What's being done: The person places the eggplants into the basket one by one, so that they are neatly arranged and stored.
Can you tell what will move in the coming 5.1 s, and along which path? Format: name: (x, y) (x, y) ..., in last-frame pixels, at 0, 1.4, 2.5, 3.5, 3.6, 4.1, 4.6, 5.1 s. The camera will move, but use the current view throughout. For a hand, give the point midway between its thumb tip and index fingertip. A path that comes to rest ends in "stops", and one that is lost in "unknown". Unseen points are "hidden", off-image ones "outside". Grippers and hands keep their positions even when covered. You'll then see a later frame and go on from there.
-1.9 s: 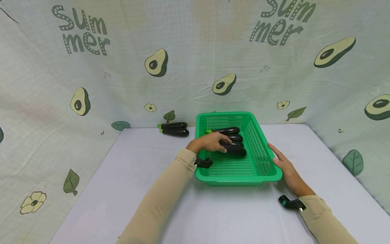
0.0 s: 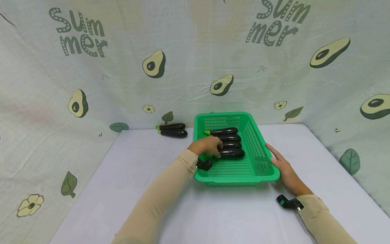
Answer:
left hand: (223, 155) (226, 148) (192, 122) (173, 127) (173, 127) (175, 131) (175, 132) (176, 134)

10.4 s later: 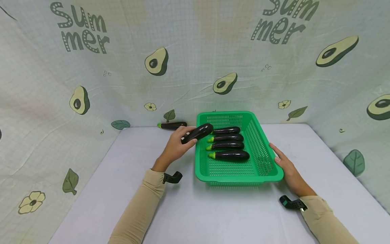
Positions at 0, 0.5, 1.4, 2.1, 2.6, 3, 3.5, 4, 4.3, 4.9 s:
dark purple eggplant: (196, 134) (202, 137) (213, 137) (220, 138) (225, 140) (228, 142) (233, 146) (237, 155) (236, 157) (234, 159)
left hand: (197, 135) (202, 138) (213, 139) (219, 139) (223, 142) (226, 143) (232, 148) (237, 155) (236, 157) (233, 160)

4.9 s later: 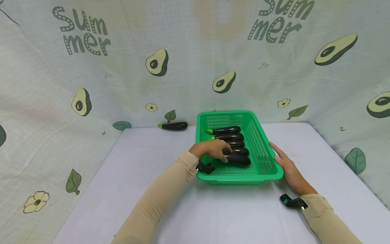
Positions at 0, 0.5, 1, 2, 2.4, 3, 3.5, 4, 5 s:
left hand: (233, 159) (229, 161) (228, 161) (227, 162) (226, 163) (226, 162) (225, 145) (207, 128) (175, 128)

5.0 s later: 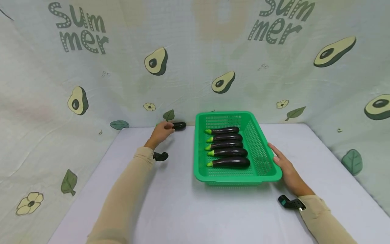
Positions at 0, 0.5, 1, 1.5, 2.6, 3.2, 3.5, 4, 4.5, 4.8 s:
dark purple eggplant: (174, 126) (174, 126) (175, 125) (175, 125) (174, 125) (174, 127) (175, 128) (179, 129) (184, 129) (187, 128)
left hand: (173, 128) (172, 128) (175, 126) (175, 126) (174, 126) (174, 127) (176, 128) (181, 129) (185, 130) (188, 130)

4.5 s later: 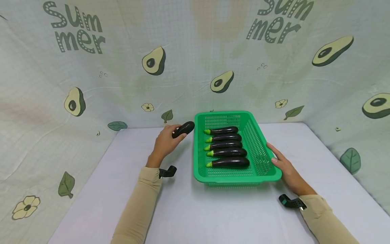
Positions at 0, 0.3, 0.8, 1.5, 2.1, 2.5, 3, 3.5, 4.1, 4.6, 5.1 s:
dark purple eggplant: (182, 130) (185, 130) (190, 129) (196, 131) (201, 134) (205, 136) (212, 134) (219, 133) (227, 133) (229, 137) (231, 141)
left hand: (184, 131) (187, 130) (192, 129) (198, 130) (204, 133) (207, 135) (213, 134) (220, 134) (228, 134) (231, 138) (232, 141)

